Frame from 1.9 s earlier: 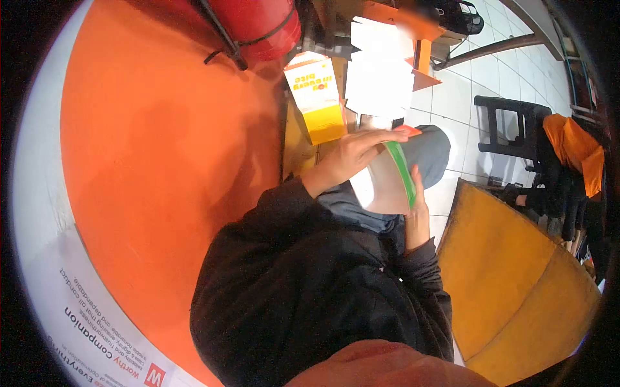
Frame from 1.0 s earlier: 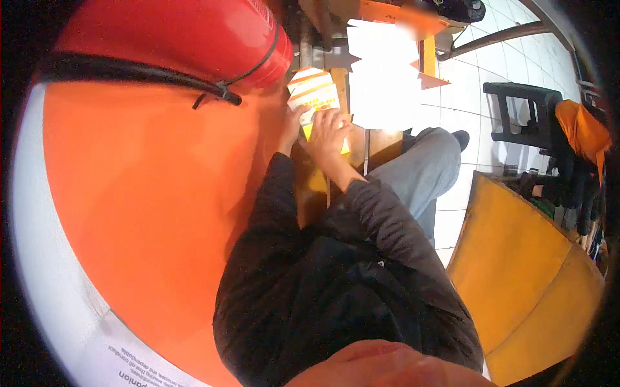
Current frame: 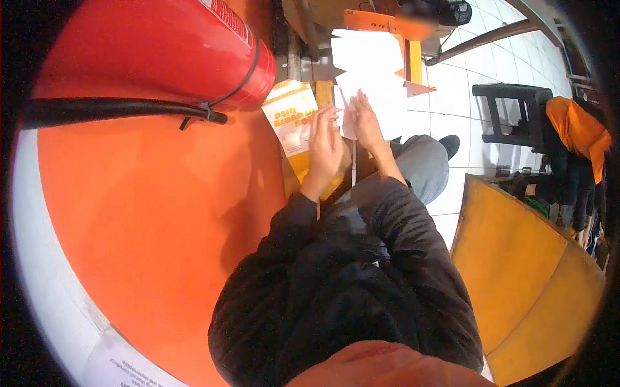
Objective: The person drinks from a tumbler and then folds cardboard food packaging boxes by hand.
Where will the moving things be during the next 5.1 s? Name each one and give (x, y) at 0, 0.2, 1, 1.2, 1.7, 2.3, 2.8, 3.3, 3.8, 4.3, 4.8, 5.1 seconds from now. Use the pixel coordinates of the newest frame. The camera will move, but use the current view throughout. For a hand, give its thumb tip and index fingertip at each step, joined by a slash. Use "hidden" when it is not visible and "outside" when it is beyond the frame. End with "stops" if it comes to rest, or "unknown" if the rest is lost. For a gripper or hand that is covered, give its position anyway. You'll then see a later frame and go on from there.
printed cardboard food box: (371, 87) (371, 87) (439, 107) (476, 178) (432, 176) (425, 171) (432, 164) (477, 206) (499, 248) (489, 243) (426, 206) (426, 212)
left hand: (337, 123)/(338, 111) (352, 120)/(346, 105) (404, 158)/(390, 126) (462, 240)/(471, 195) (456, 207)/(454, 188) (451, 180)/(447, 156) (449, 161)/(440, 132) (475, 207)/(479, 171) (480, 266)/(502, 250) (469, 269)/(478, 262) (427, 237)/(443, 230) (428, 243)/(442, 237)
right hand: (349, 111)/(360, 93) (375, 104)/(371, 104) (472, 190)/(473, 180) (489, 244)/(499, 242) (477, 246)/(489, 250) (484, 196)/(488, 190) (480, 182)/(487, 173) (507, 221)/(514, 216) (480, 253)/(484, 241) (465, 272)/(469, 257) (443, 254)/(452, 247) (442, 250)/(448, 249)

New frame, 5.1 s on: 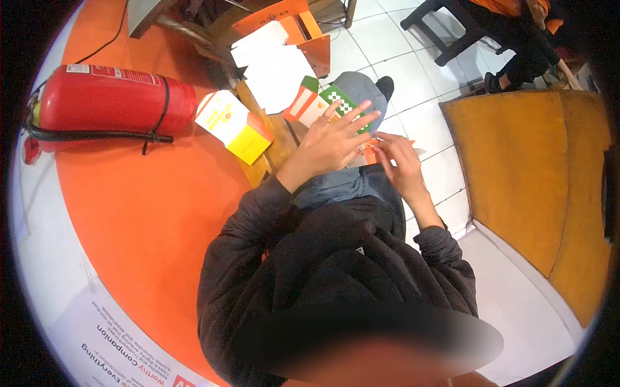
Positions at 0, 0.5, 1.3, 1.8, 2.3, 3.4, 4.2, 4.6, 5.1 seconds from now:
printed cardboard food box: (344, 126) (345, 134) (357, 139) (352, 132) (327, 147) (326, 135) (342, 131) (357, 144) (357, 151)
left hand: (358, 151)/(368, 137) (351, 141)/(350, 137) (369, 157)/(369, 134) (324, 123)/(348, 98) (357, 150)/(330, 104) (272, 117)/(288, 108) (315, 131)/(317, 133) (327, 150)/(327, 152) (323, 118)/(321, 90)
right hand: (377, 151)/(380, 144) (396, 139)/(407, 116) (382, 150)/(393, 145) (354, 145)/(371, 125) (365, 140)/(369, 126) (359, 136)/(356, 118) (333, 149)/(332, 140) (340, 158)/(341, 141) (400, 180)/(411, 163)

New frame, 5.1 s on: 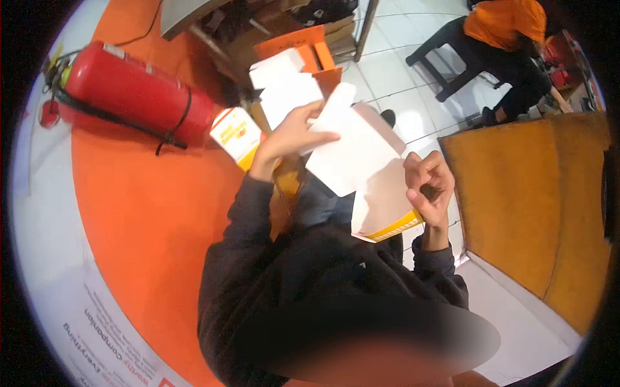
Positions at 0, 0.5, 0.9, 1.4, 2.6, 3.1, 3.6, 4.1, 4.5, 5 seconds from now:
printed cardboard food box: (366, 169) (389, 196) (387, 200) (370, 182) (358, 154) (357, 150) (361, 141) (371, 145) (367, 161) (344, 165)
left hand: (337, 140)/(336, 115) (356, 157)/(384, 137) (361, 172)/(373, 160) (356, 169)/(356, 160) (334, 130)/(329, 127) (324, 135)/(322, 131) (352, 158)/(349, 141) (366, 159)/(371, 146) (345, 155)/(349, 148) (352, 188)/(352, 181)
right hand: (404, 193)/(414, 179) (389, 145)/(383, 144) (381, 162)/(382, 161) (369, 160)/(371, 156) (327, 191)/(325, 176) (331, 191)/(329, 183) (374, 158)/(375, 154) (387, 161)/(392, 154) (362, 168)/(368, 160) (355, 188)/(359, 178)

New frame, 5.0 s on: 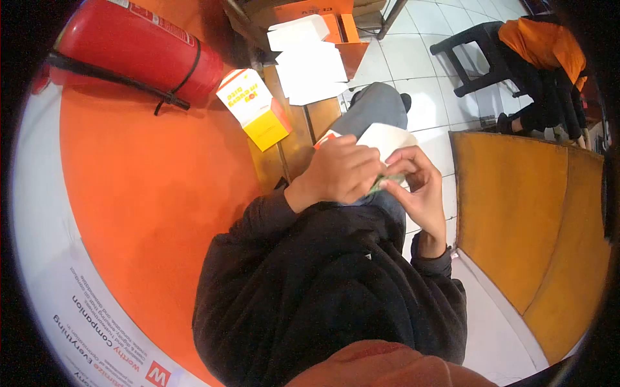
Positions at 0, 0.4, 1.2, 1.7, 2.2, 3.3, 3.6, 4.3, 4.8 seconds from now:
printed cardboard food box: (373, 155) (350, 124) (332, 155) (306, 159) (248, 102) (249, 92) (250, 99) stops
printed cardboard food box: (307, 61) (307, 61) (307, 61) (307, 61) (307, 61) (307, 61) (307, 61) (304, 53) (303, 36)
left hand: (375, 180)/(376, 172) (361, 164)/(350, 115) (320, 109)/(336, 104) (319, 137)/(325, 107) (193, 100)/(237, 75) (263, 103)/(253, 85) (268, 100)/(257, 85) (289, 72)/(299, 73) (294, 64)/(305, 70)
right hand: (379, 181)/(385, 170) (360, 167)/(353, 160) (367, 116)/(363, 128) (342, 110)/(322, 114) (251, 130)/(257, 96) (263, 115)/(263, 106) (281, 84)/(289, 60) (315, 65)/(314, 64) (348, 57)/(353, 42)

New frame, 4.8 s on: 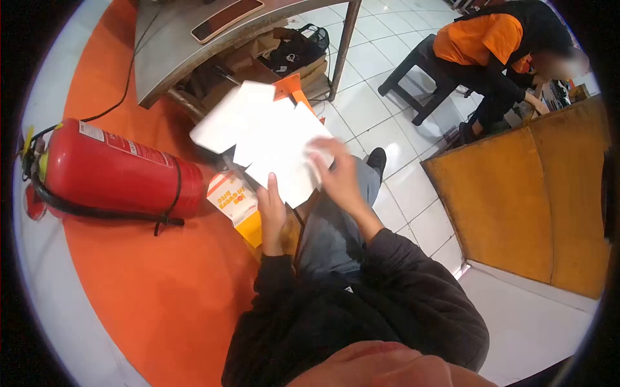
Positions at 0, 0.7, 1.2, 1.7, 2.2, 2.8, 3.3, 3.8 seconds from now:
printed cardboard food box: (268, 140) (303, 168) (314, 165) (295, 191) (284, 230) (301, 247) (370, 196) (399, 189)
left hand: (269, 173)/(279, 174) (300, 204)/(301, 175) (326, 204)/(316, 194) (331, 207)/(328, 198) (334, 219)/(323, 204) (326, 221)/(306, 202) (350, 215)/(344, 185) (369, 224)/(379, 189)
right hand: (314, 157)/(314, 140) (355, 216)/(347, 208) (358, 206)/(362, 202) (360, 212)/(365, 208) (361, 221)/(363, 216) (355, 229)/(355, 213) (404, 187)/(407, 177) (380, 202)/(384, 186)

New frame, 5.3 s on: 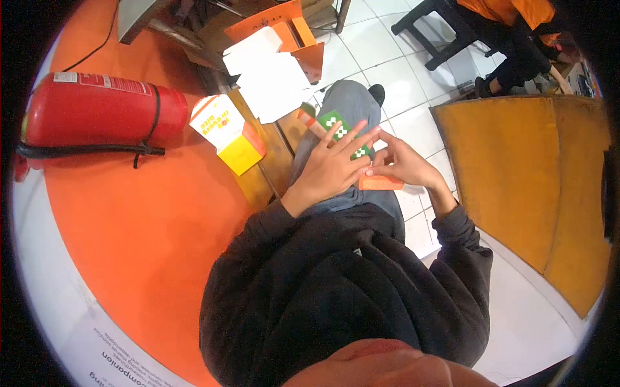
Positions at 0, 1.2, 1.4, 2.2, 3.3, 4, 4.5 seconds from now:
printed cardboard food box: (354, 153) (341, 148) (340, 151) (300, 84) (327, 149) (342, 152) (330, 160)
left hand: (364, 172)/(362, 165) (346, 154)/(344, 130) (325, 135)/(329, 116) (318, 134)/(306, 115) (295, 147)/(297, 151) (317, 175)/(318, 176) (301, 116)/(299, 97)
right hand: (370, 172)/(372, 161) (357, 153)/(369, 141) (349, 156)/(359, 140) (350, 155)/(342, 134) (314, 168)/(318, 158) (331, 178)/(329, 158) (367, 179)/(376, 160)

